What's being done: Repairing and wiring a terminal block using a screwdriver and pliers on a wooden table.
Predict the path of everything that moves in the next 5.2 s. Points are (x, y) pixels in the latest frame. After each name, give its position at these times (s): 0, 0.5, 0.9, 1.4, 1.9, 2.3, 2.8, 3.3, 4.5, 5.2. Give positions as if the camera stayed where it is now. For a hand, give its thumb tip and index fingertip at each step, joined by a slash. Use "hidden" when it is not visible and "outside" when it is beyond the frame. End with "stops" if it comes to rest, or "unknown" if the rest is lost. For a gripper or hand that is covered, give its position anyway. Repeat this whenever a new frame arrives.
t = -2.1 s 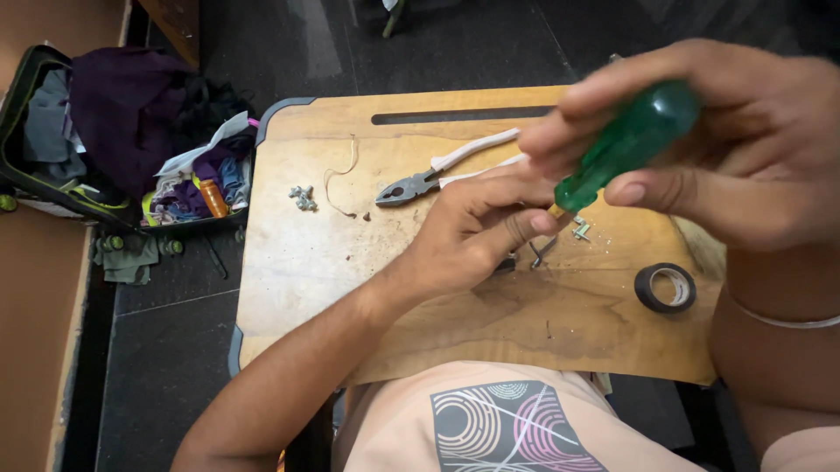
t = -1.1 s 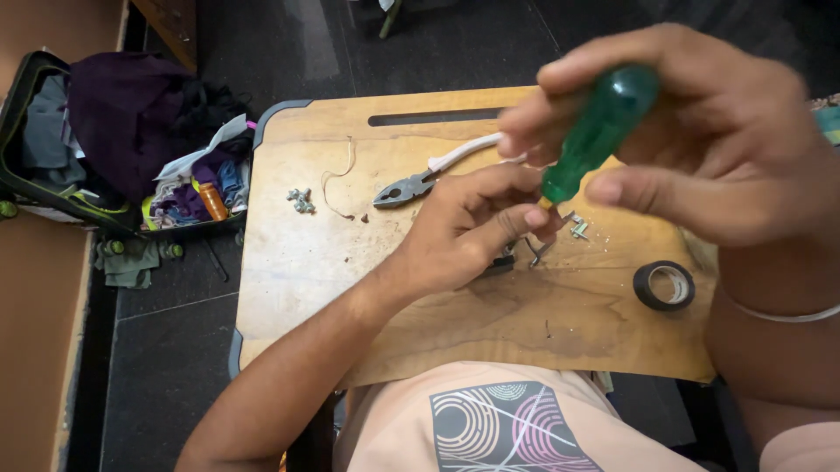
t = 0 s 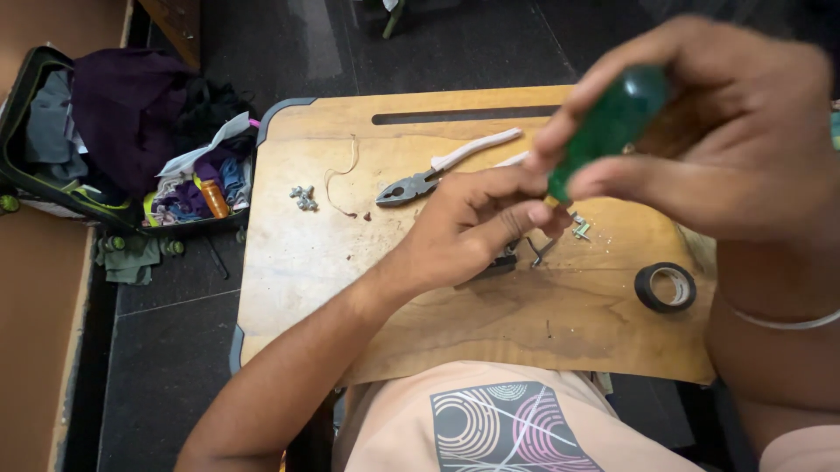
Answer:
green-handled screwdriver with yellow shaft: (580, 163) (578, 164) (577, 161) (569, 171) (579, 174) (589, 174) (587, 164) (568, 166) (629, 116) (600, 129)
left hand: (545, 218)/(566, 196) (544, 212)/(559, 200) (542, 213)/(548, 209) (546, 227)/(547, 205) (542, 271)/(549, 168) (483, 291)/(477, 181) (485, 280)/(468, 181) (408, 232)/(398, 166) (313, 186)/(319, 173) (452, 205)/(460, 200)
right hand: (574, 170)/(578, 101) (585, 160)/(569, 85) (554, 185)/(551, 47) (543, 179)/(548, 67) (571, 165)/(593, 115) (644, 127)/(602, 134) (599, 72)/(632, 85) (555, 80)/(590, 71) (638, 12)/(641, 67) (569, 57)/(612, 62)

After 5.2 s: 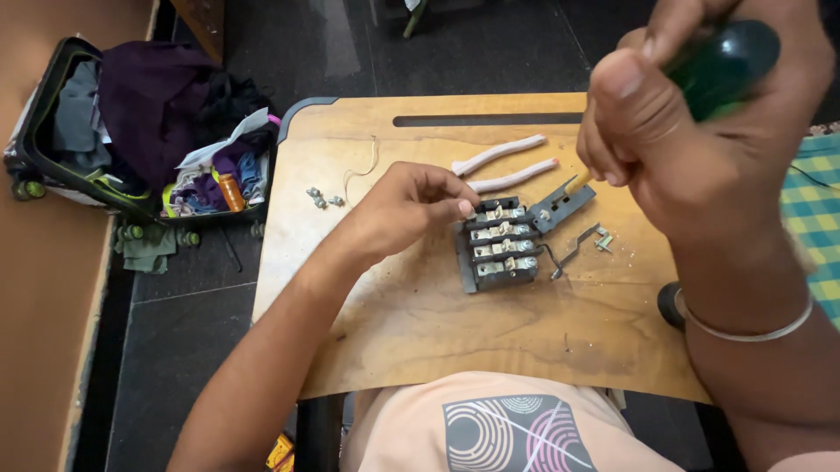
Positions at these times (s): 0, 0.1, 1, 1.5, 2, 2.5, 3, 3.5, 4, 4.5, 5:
green-handled screwdriver with yellow shaft: (637, 142) (631, 145) (591, 137) (586, 142) (583, 140) (583, 142) (581, 143) (585, 142) (583, 145) (585, 146) (590, 147)
left hand: (470, 209)/(478, 204) (468, 212)/(474, 206) (467, 202)/(466, 214) (462, 220)/(468, 217) (465, 220)/(470, 210) (466, 219)/(471, 212) (468, 214)/(470, 208) (467, 216)/(471, 209) (463, 222)/(470, 216) (462, 223)/(463, 217) (464, 229)/(475, 212)
right hand: (611, 67)/(653, 75) (610, 74)/(651, 67) (651, 58)/(622, 88) (634, 63)/(615, 94) (630, 71)/(619, 84) (627, 80)/(610, 95) (619, 81)/(604, 98) (622, 83)/(604, 99) (619, 89)/(606, 98) (624, 88)/(608, 100) (646, 93)/(610, 113)

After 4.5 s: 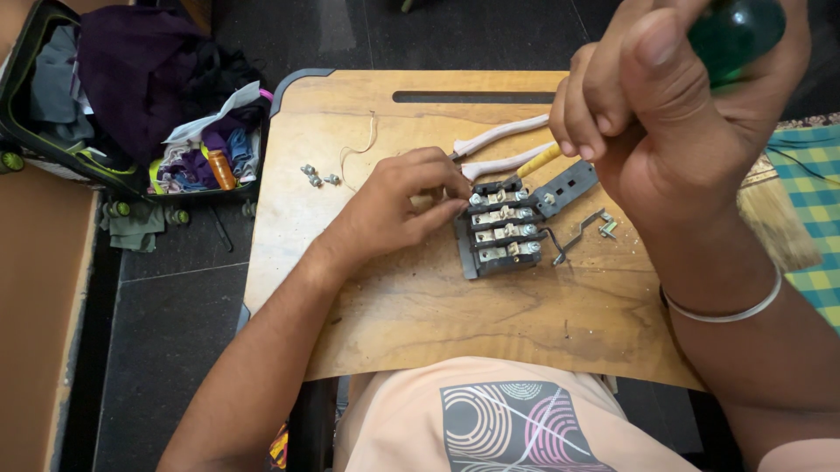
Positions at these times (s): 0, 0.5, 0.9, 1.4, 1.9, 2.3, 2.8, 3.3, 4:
green-handled screwdriver with yellow shaft: (610, 118) (617, 119) (592, 131) (599, 140) (634, 129) (657, 128) (668, 121) (673, 118) (662, 122)
left hand: (464, 204)/(465, 197) (465, 210)/(478, 192) (463, 204)/(467, 193) (460, 206)/(467, 195) (460, 212)/(485, 189) (460, 218)/(479, 205) (463, 215)/(474, 195) (462, 218)/(475, 195) (461, 215)/(476, 206)
right hand: (662, 50)/(638, 66) (689, 55)/(640, 81) (646, 46)/(626, 78) (667, 74)/(643, 80) (723, 54)/(681, 84) (747, 45)/(709, 69) (753, 45)/(714, 77) (756, 42)/(718, 58) (746, 57)/(713, 57)

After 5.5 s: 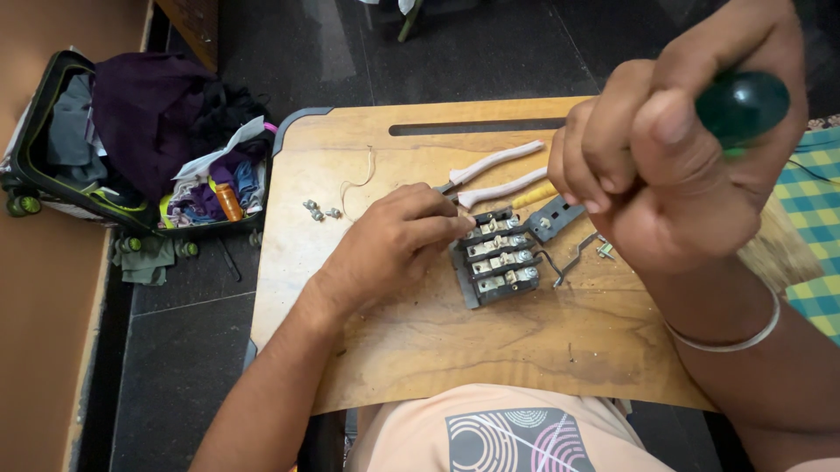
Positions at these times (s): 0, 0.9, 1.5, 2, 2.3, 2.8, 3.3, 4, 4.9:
green-handled screwdriver with yellow shaft: (614, 163) (585, 146) (514, 141) (509, 147) (517, 137) (512, 129) (511, 122) (487, 139) (501, 138)
left hand: (450, 240)/(467, 225) (460, 234)/(464, 223) (476, 228)/(480, 196) (469, 212)/(479, 195) (491, 222)/(478, 182) (485, 221)/(486, 171) (487, 217)/(489, 171) (476, 200)/(484, 184) (479, 209)/(480, 191)
right hand: (676, 118)/(655, 107) (657, 59)/(622, 94) (541, 100)/(516, 74) (493, 139)/(491, 13) (471, 160)/(547, 73) (508, 138)/(579, 45) (493, 153)/(550, 47) (466, 154)/(458, 33) (464, 167)/(489, 51)

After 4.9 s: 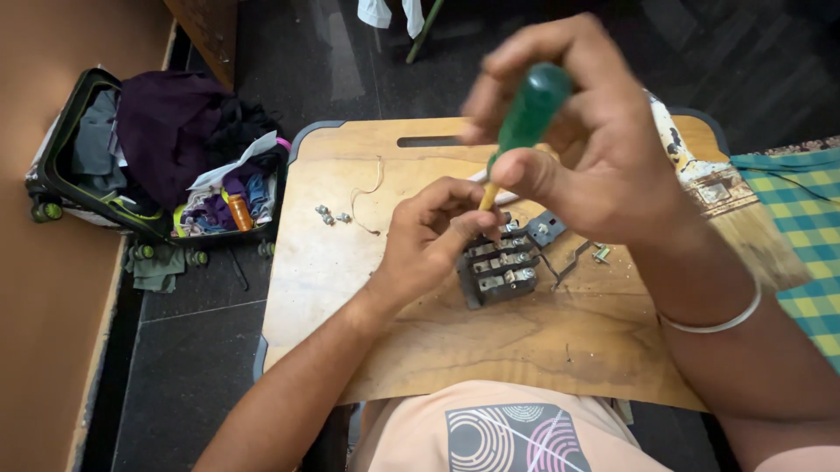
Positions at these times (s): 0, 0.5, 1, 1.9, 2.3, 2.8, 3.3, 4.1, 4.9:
green-handled screwdriver with yellow shaft: (509, 152) (510, 152) (499, 159) (510, 155) (514, 154) (490, 164) (497, 164) (486, 169) (488, 163)
left hand: (487, 220)/(488, 203) (481, 216)/(485, 203) (485, 220)/(491, 207) (489, 218)/(490, 205) (494, 222)/(487, 204) (490, 223)/(488, 209) (510, 319)/(499, 233) (505, 310)/(498, 214) (509, 302)/(490, 211)
right hand: (479, 172)/(502, 75) (492, 168)/(494, 39) (492, 172)/(478, 77) (498, 175)/(486, 59) (506, 160)/(523, 92) (480, 167)/(501, 118) (510, 147)/(521, 160) (524, 35)/(532, 110) outside/(505, 81)

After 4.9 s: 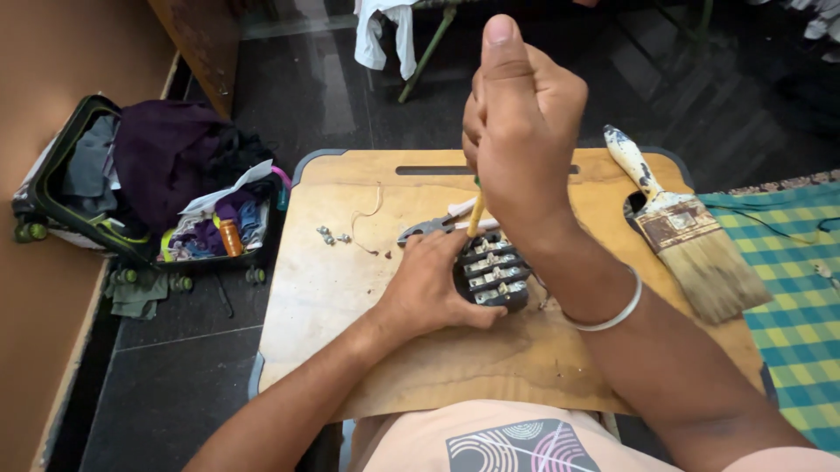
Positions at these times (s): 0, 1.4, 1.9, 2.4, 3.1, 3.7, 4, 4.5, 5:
green-handled screwdriver with yellow shaft: (483, 184) (589, 156) (578, 175) (564, 189) (563, 188) (542, 213) (576, 205) (564, 212) (564, 186)
small silver terminal screw: hidden (346, 226) (469, 264) (471, 268) (471, 270) (472, 270) (470, 268) stops
left hand: (497, 318)/(480, 233) (343, 231)/(345, 225) (462, 275)/(469, 258) (465, 281)/(472, 262) (467, 281)/(472, 264) (467, 279)/(473, 264) (465, 276)/(472, 263) (461, 273)/(472, 260) (463, 270)/(473, 258)
right hand: (507, 23)/(498, 116) (687, 24)/(653, 121) (675, 53)/(645, 147) (657, 48)/(643, 144) (663, 54)/(647, 144) (617, 112)/(608, 183) (725, 91)/(682, 157) (710, 110)/(675, 183) (700, 84)/(647, 144)

